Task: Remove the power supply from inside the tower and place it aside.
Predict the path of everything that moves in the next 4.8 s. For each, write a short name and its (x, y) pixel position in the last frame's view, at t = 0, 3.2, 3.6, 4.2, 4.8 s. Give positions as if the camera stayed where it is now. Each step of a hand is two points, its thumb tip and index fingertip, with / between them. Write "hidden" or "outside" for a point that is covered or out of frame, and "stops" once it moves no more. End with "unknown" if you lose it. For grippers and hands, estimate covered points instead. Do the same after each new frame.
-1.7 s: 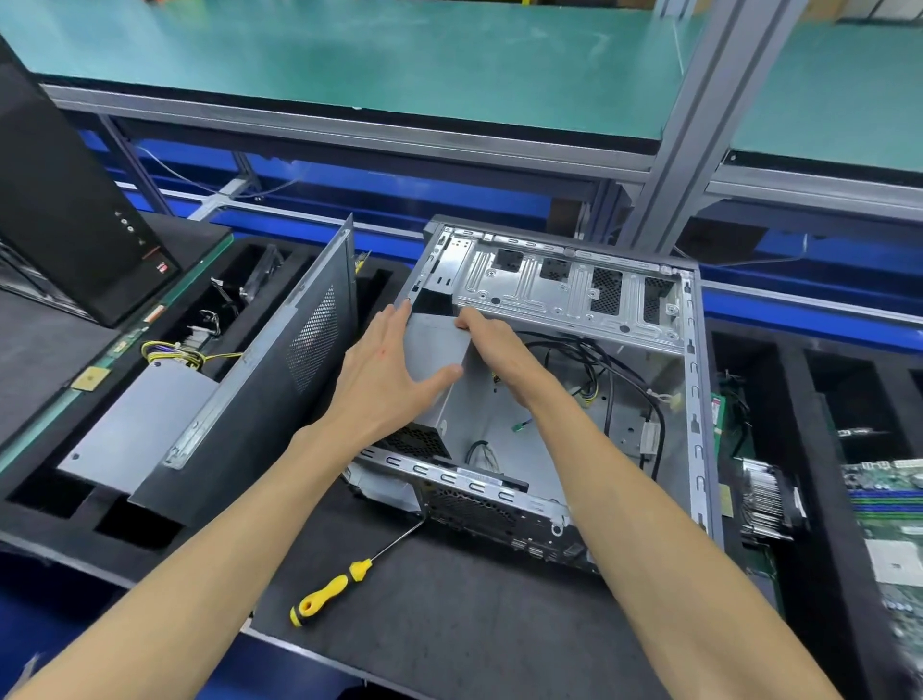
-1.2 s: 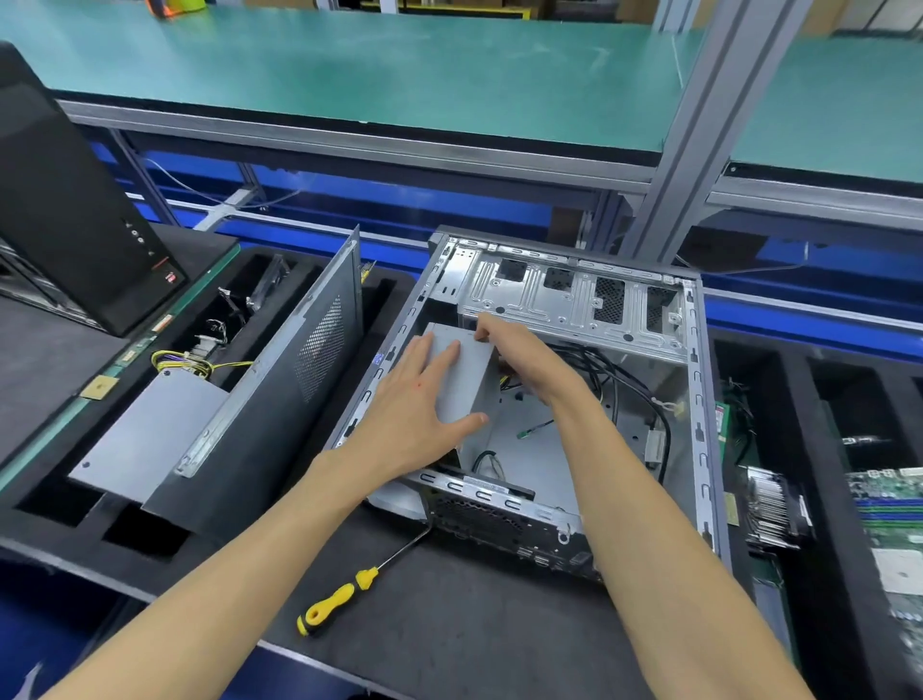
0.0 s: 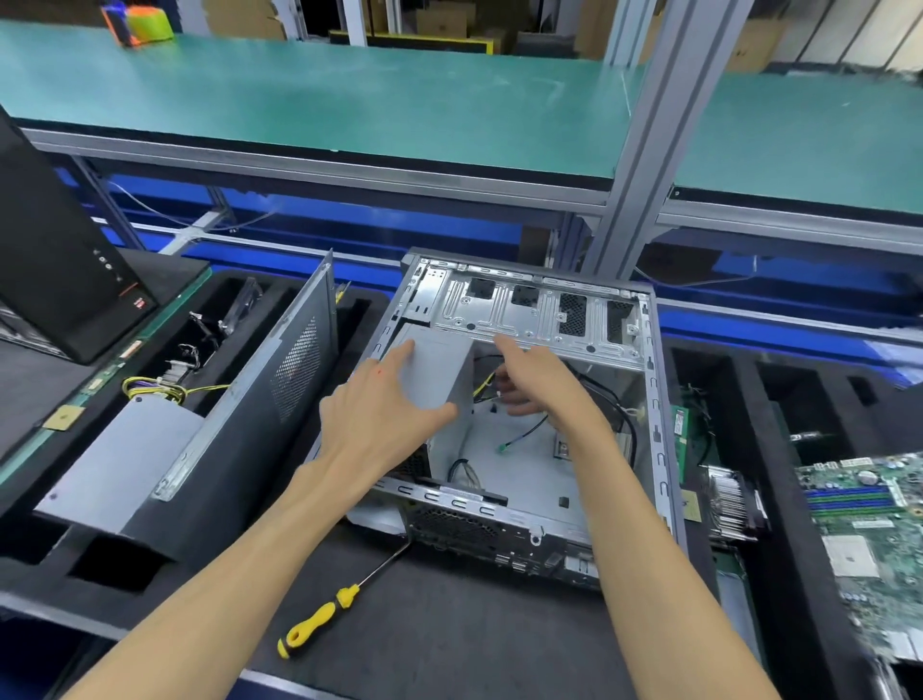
grey power supply unit: (437, 387) (730, 619) (803, 600) (636, 404) (830, 404)
left hand: (452, 401)/(408, 334) (598, 470)/(597, 442) (593, 447)/(580, 430) (632, 523)/(674, 549) (819, 396)/(820, 424)

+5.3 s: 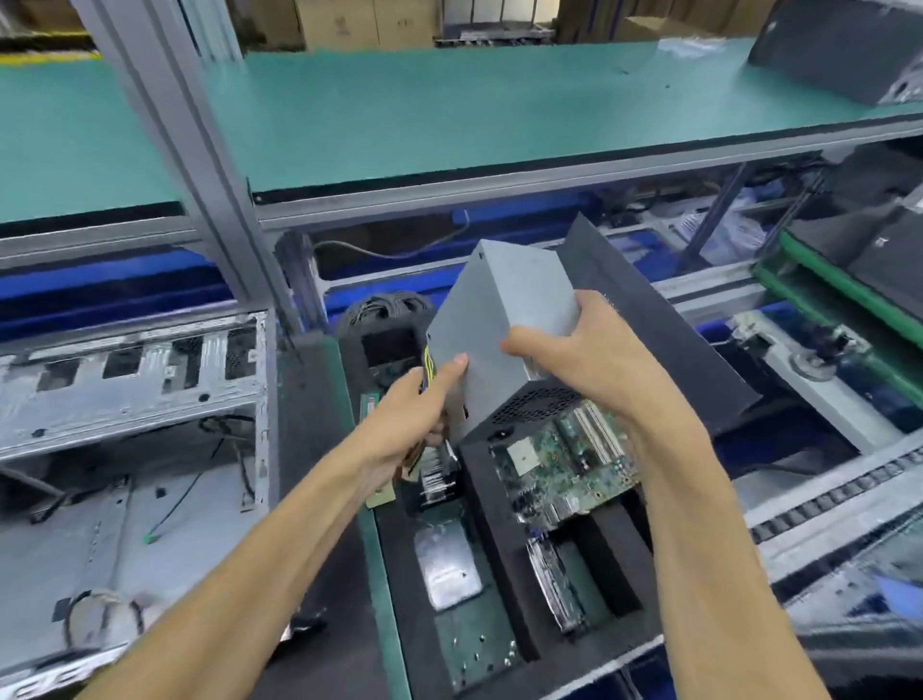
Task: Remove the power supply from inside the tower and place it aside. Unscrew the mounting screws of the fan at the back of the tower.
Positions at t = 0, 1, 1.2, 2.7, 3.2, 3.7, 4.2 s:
grey power supply unit: (505, 339) (482, 319) (475, 319) (491, 329) stops
left hand: (468, 353)/(460, 387) (430, 359)/(434, 345) (431, 361)/(428, 335) (402, 343)/(409, 317) (156, 411)/(173, 385) outside outside
right hand: (500, 341)/(531, 317) (469, 328)/(502, 298) (459, 325)/(495, 299) (404, 296)/(428, 262) (150, 370)/(181, 320) outside/(28, 464) outside

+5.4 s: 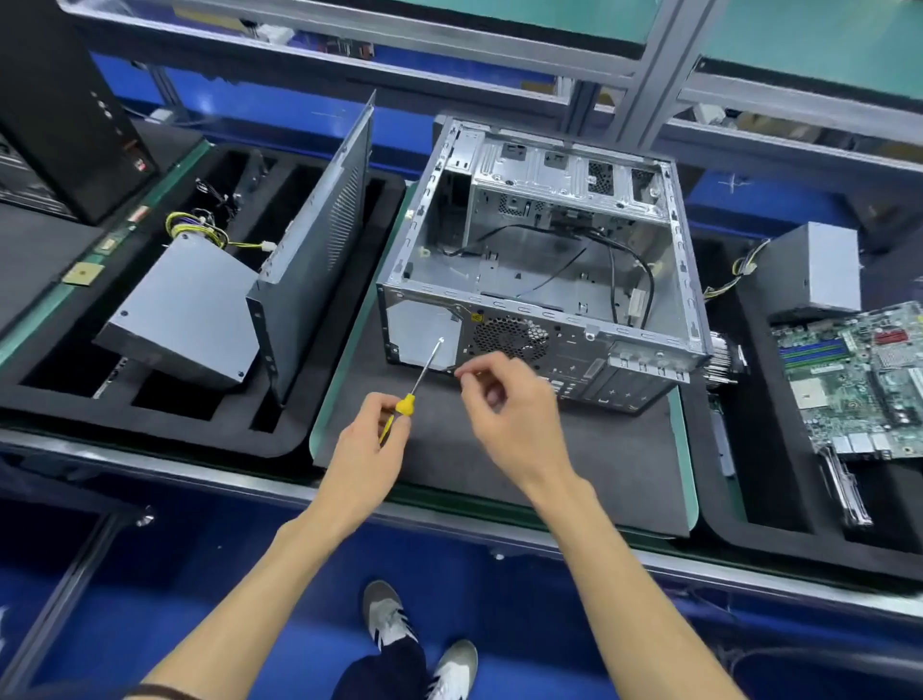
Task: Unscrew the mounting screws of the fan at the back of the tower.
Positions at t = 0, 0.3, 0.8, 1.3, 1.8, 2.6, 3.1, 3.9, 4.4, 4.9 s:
yellow and black screwdriver: (407, 403) (442, 391) (437, 378) (433, 377) (443, 378) (461, 375) (471, 386) (438, 373) (434, 377) (446, 382)
left hand: (406, 413)/(411, 414) (442, 404)/(449, 403) (443, 390)/(444, 387) (440, 396)/(434, 393) (442, 391)/(453, 397) (475, 382)/(496, 393) (499, 374)/(479, 402) (446, 364)/(465, 402) (471, 387)/(462, 406) (464, 374)/(489, 407)
right hand: (468, 381)/(461, 378) (518, 253)/(507, 261) (497, 282)/(522, 322) (498, 281)/(524, 322) (497, 282)/(516, 324) (495, 285)/(502, 318) (495, 288)/(499, 318) (482, 307)/(489, 305) (483, 307)/(485, 292) (486, 305)/(489, 289)

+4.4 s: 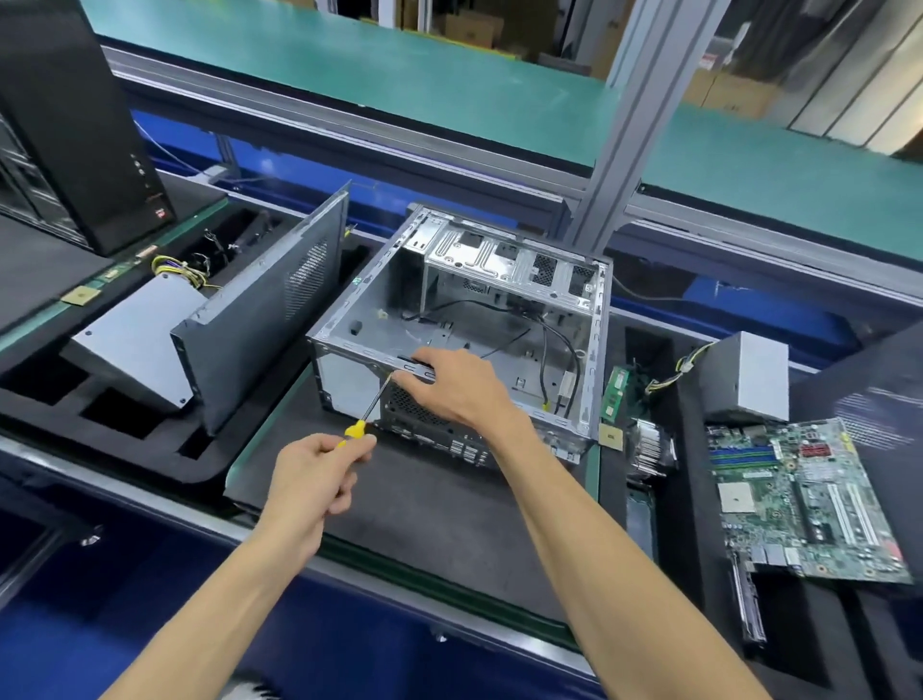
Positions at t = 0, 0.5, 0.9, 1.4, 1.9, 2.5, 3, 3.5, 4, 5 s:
left hand: (368, 440)/(358, 457) (360, 427)/(382, 461) (371, 436)/(361, 458) (365, 430)/(391, 449) (349, 429)/(347, 448) (364, 434)/(338, 451) (353, 429)/(370, 444) (356, 437)/(332, 450) (359, 431)/(371, 450) (368, 424)/(362, 453)

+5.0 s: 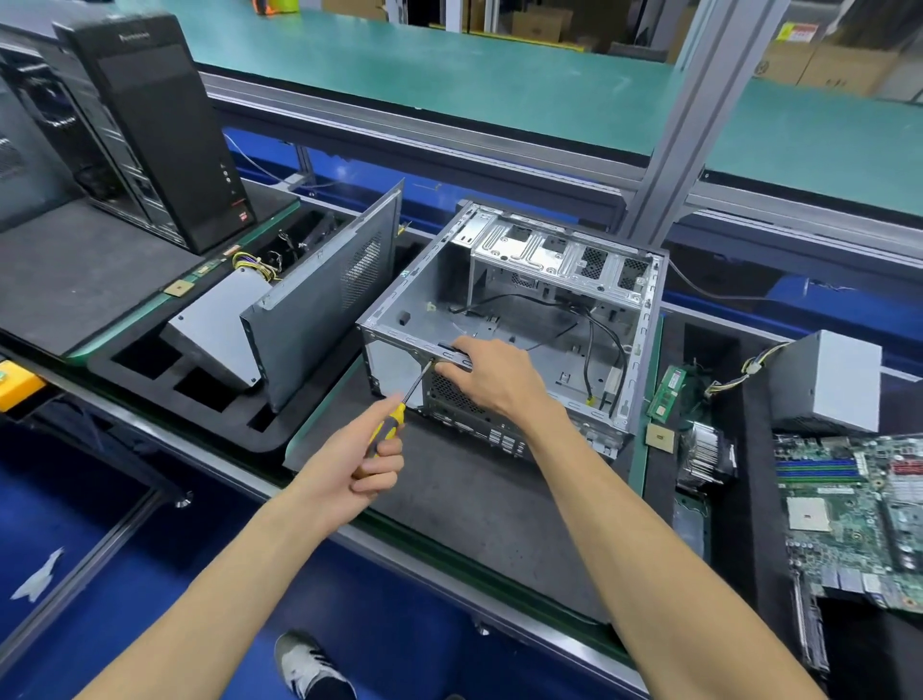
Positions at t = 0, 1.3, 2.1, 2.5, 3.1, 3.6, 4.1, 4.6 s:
left hand: (404, 405)/(398, 432) (386, 407)/(398, 436) (395, 409)/(404, 438) (387, 407)/(407, 438) (388, 406)/(412, 433) (389, 401)/(411, 427) stops

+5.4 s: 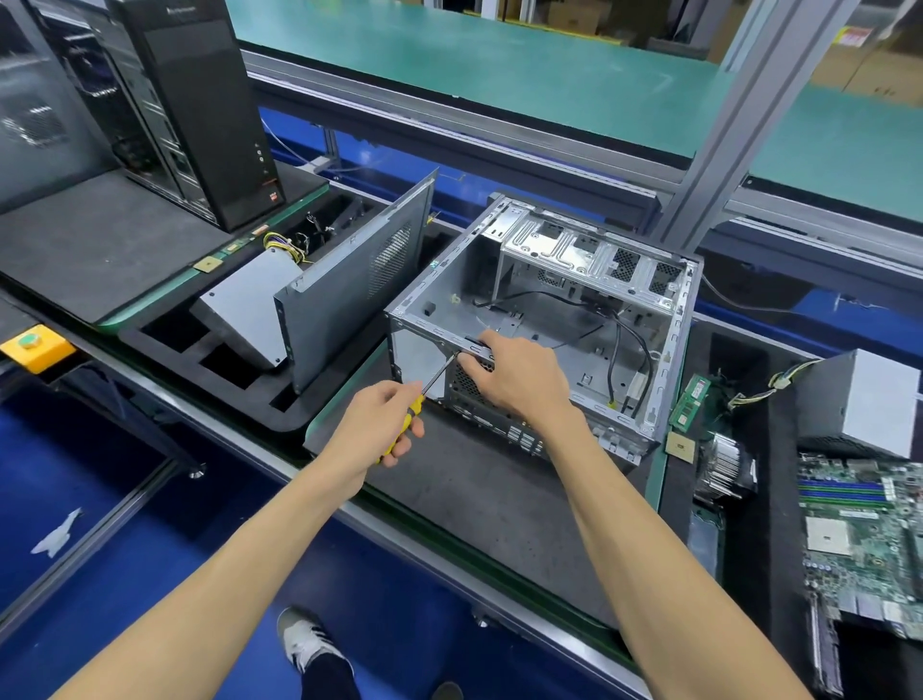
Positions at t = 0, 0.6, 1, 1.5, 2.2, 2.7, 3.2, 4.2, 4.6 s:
yellow and black screwdriver: (417, 404) (423, 409) (423, 413) (413, 413) (413, 430) (405, 453) (408, 452) (440, 437) (449, 446)
left hand: (418, 383)/(423, 402) (434, 388)/(436, 408) (440, 394)/(436, 409) (428, 395)/(430, 409) (428, 417)/(427, 429) (420, 441)/(418, 452) (421, 441)/(420, 453) (455, 427)/(454, 439) (463, 434)/(462, 448)
right hand: (464, 351)/(483, 340) (463, 358)/(455, 352) (462, 356)/(456, 352) (467, 356)/(467, 353) (455, 406)/(452, 400) (457, 464)/(452, 456) (457, 469)/(458, 449) (476, 461)/(473, 450) (525, 406)/(513, 406)

